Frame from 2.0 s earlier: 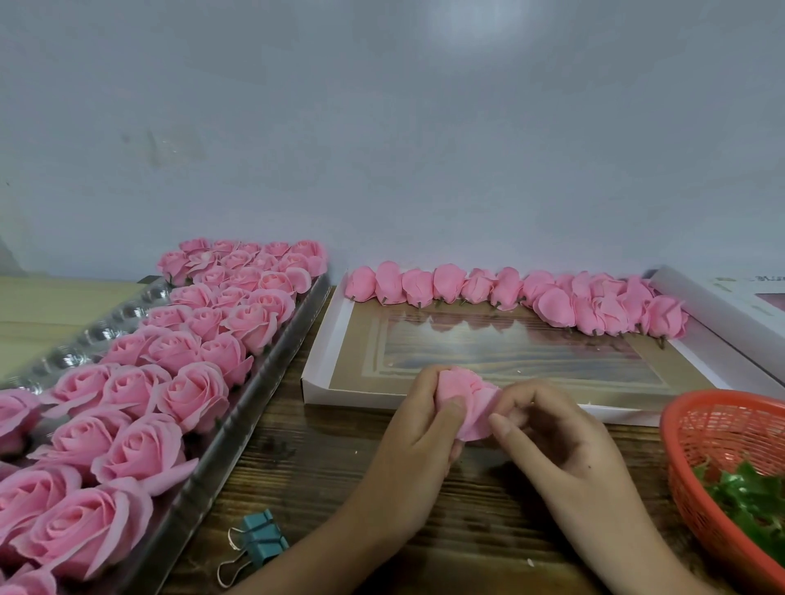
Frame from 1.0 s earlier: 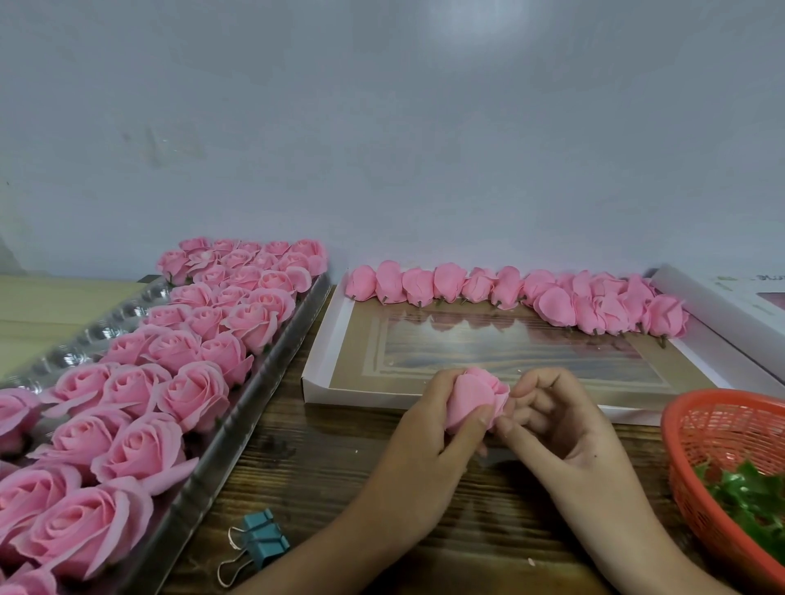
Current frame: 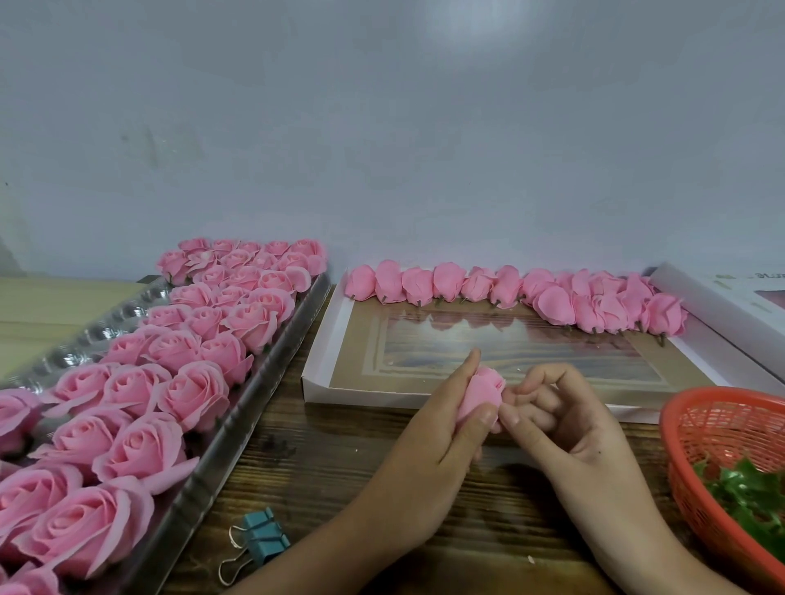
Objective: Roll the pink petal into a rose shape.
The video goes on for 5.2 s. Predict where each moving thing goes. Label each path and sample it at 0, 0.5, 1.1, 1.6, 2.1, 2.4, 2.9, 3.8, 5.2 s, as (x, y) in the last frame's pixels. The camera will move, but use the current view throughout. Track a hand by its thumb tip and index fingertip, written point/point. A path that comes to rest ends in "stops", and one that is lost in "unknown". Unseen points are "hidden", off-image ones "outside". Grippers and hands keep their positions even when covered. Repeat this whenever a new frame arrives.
pink foam rose: (482, 397) (469, 394) (482, 396) (482, 391) (489, 389) (490, 391) (497, 392) (500, 402) (522, 381)
left hand: (495, 403)/(488, 339) (481, 395)/(492, 385) (475, 402)/(486, 346) (491, 416)/(480, 369) (496, 410)/(478, 410) (479, 401)/(473, 409) (480, 401)/(476, 407) (474, 405)/(479, 400) (475, 424)/(512, 372)
right hand: (505, 419)/(519, 400) (502, 417)/(516, 403) (500, 422)/(510, 405) (497, 428)/(501, 386) (502, 417)/(515, 402) (500, 416)/(509, 408) (498, 420)/(495, 377) (493, 423)/(488, 394) (519, 394)/(499, 378)

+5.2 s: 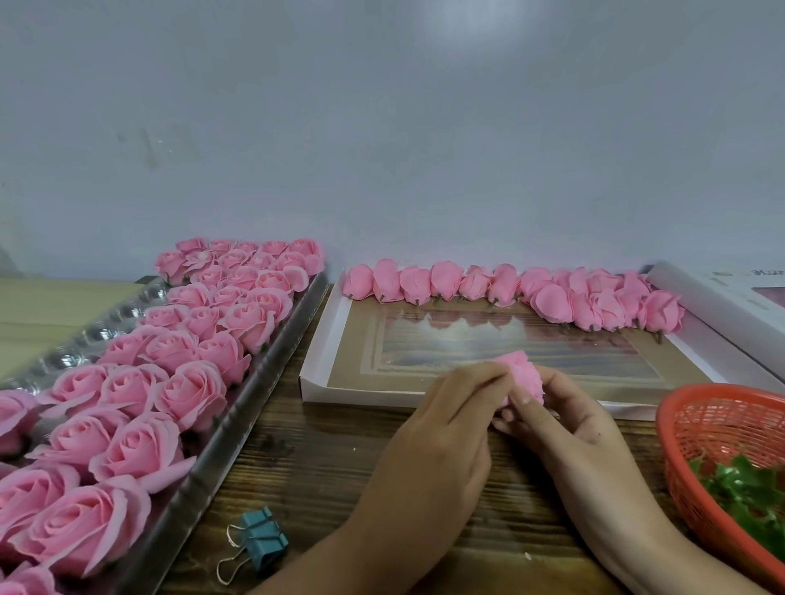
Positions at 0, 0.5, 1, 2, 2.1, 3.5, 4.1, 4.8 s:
pink foam rose: (519, 379) (498, 385) (494, 394) (493, 399) (493, 399) (498, 401) (476, 435) (468, 430)
left hand: (472, 422)/(508, 370) (478, 392)/(472, 338) (471, 395)/(472, 376) (480, 395)/(475, 393) (477, 396)/(476, 393) (489, 398)/(501, 386) (507, 447)/(500, 432) (486, 439)/(472, 446)
right hand: (516, 392)/(496, 376) (507, 402)/(487, 384) (503, 407)/(484, 392) (494, 412)/(477, 394) (494, 410)/(476, 390) (492, 422)/(485, 395) (475, 448)/(462, 430) (459, 456)/(471, 433)

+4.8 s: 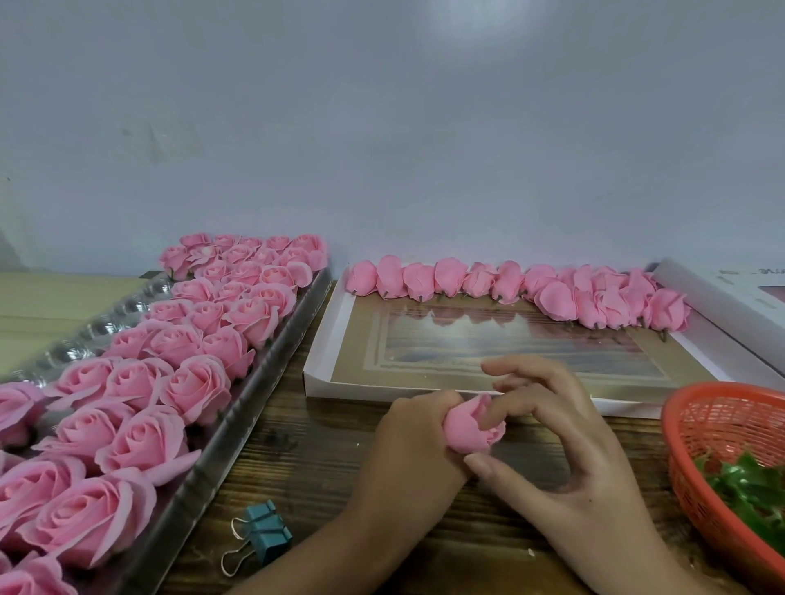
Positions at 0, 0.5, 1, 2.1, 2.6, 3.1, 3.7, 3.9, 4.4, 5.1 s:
pink foam rose: (472, 426) (487, 451) (488, 448) (483, 437) (480, 432) (482, 444) stops
left hand: (491, 435)/(476, 443) (510, 443)/(489, 434) (517, 439)/(476, 443) (504, 442)/(484, 447) (504, 434)/(501, 430) (495, 444)/(487, 440) (510, 454)/(494, 464) (509, 432)/(483, 443) (505, 442)/(487, 450) (509, 439)/(484, 463)
right hand: (463, 452)/(476, 429) (483, 425)/(493, 448) (479, 426)/(494, 427) (471, 446)/(475, 415) (463, 449)/(469, 417) (463, 453)/(466, 445) (462, 455)/(468, 446) (464, 451)/(475, 436) (462, 451)/(468, 434) (461, 448)/(477, 439)

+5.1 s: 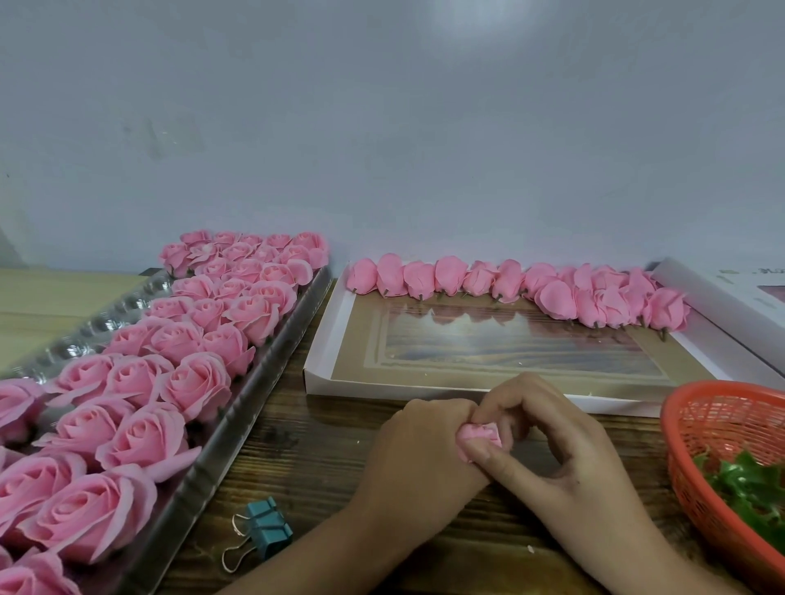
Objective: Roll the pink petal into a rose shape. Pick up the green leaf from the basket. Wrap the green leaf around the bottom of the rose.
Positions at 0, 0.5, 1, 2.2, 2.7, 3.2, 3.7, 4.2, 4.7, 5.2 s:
pink foam rose: (480, 438) (478, 441) (473, 444) (422, 398) (428, 403) (432, 425) (461, 425) (467, 418) (468, 419) (458, 410)
green leaf: hidden hidden hidden hidden (651, 377) (458, 476) hidden hidden hidden hidden
left hand: (509, 436)/(484, 460) (518, 453)/(494, 467) (511, 456)/(500, 467) (463, 372)/(464, 425) (460, 373)/(473, 426) (469, 385)/(499, 407) (493, 395)/(517, 398) (504, 396)/(512, 413) (496, 398)/(511, 406) (492, 388)/(506, 399)
right hand: (461, 445)/(477, 436) (467, 441)/(475, 436) (469, 439)/(477, 442) (727, 486)/(730, 472) (647, 383)/(606, 378) (451, 470)/(444, 479) (455, 446)/(439, 465) (456, 439)/(431, 446) (457, 435)/(429, 448) (470, 439)/(434, 432)

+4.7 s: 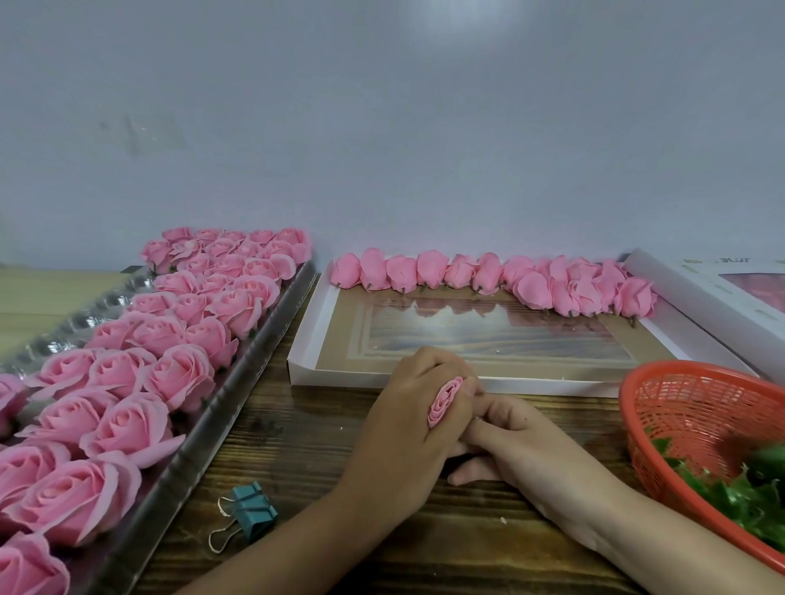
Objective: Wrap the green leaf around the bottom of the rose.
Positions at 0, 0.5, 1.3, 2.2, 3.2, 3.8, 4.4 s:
left hand: (469, 380)/(484, 388) (465, 371)/(480, 382) (468, 377)/(484, 378) (496, 416)/(478, 385) (486, 429)/(478, 403) (471, 407)/(466, 419) (486, 416)/(472, 422)
right hand: (435, 417)/(407, 429) (447, 421)/(412, 414) (426, 436)/(420, 390) (436, 436)/(435, 395) (436, 417)/(432, 406) (460, 383)/(458, 389) (459, 387)/(457, 404)

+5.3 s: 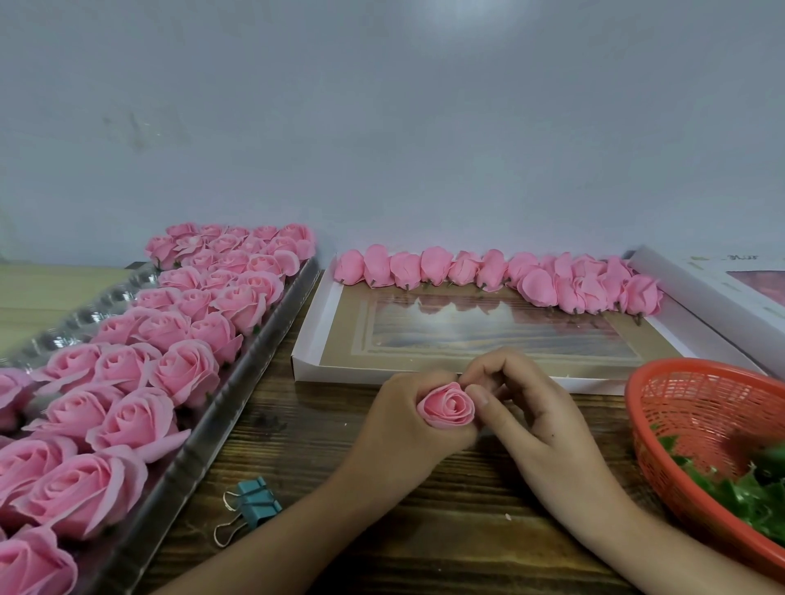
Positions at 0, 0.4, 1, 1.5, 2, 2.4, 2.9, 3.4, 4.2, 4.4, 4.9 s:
pink foam rose: (446, 406) (459, 414) (459, 416) (463, 419) (463, 420) (457, 418) (462, 415) (459, 412) (463, 420) stops
left hand: (494, 420)/(481, 420) (503, 431)/(493, 428) (504, 434)/(493, 435) (513, 446)/(497, 437) (515, 447)/(498, 443) (497, 443)/(499, 438) (467, 438)/(483, 428) (467, 426)/(482, 410) (518, 450)/(493, 455) (476, 437)/(480, 446) (456, 418)/(462, 412)
right hand: (467, 388)/(459, 391) (472, 383)/(474, 401) (466, 387)/(469, 402) (470, 386)/(476, 409) (470, 385)/(469, 384) (472, 398)/(461, 399) (458, 404)/(441, 401) (457, 407)/(433, 392) (439, 419)/(432, 403) (437, 420)/(428, 407) (439, 418)/(431, 416)

